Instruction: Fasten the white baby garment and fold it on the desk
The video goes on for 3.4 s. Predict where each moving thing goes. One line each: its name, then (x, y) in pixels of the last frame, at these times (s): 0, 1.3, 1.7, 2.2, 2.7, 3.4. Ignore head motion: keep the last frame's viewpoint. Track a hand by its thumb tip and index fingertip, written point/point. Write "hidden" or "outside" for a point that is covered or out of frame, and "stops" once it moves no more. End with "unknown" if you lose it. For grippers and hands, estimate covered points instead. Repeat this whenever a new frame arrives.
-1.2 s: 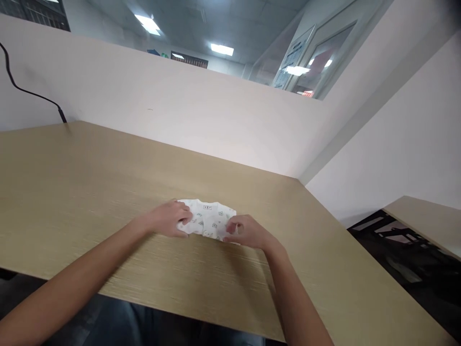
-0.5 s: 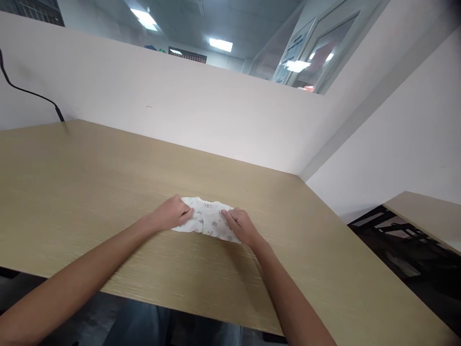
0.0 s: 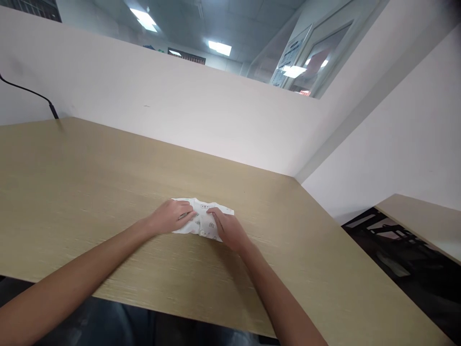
white patterned baby garment: (202, 219) (190, 215) stops
left hand: (195, 213)/(188, 219) (217, 247)/(226, 243) (217, 249)/(223, 245) (217, 248)/(221, 248) (218, 247)/(218, 248) (218, 244)/(215, 247)
right hand: (214, 216)/(206, 215) (184, 240)/(184, 217) (189, 242)/(185, 218) stops

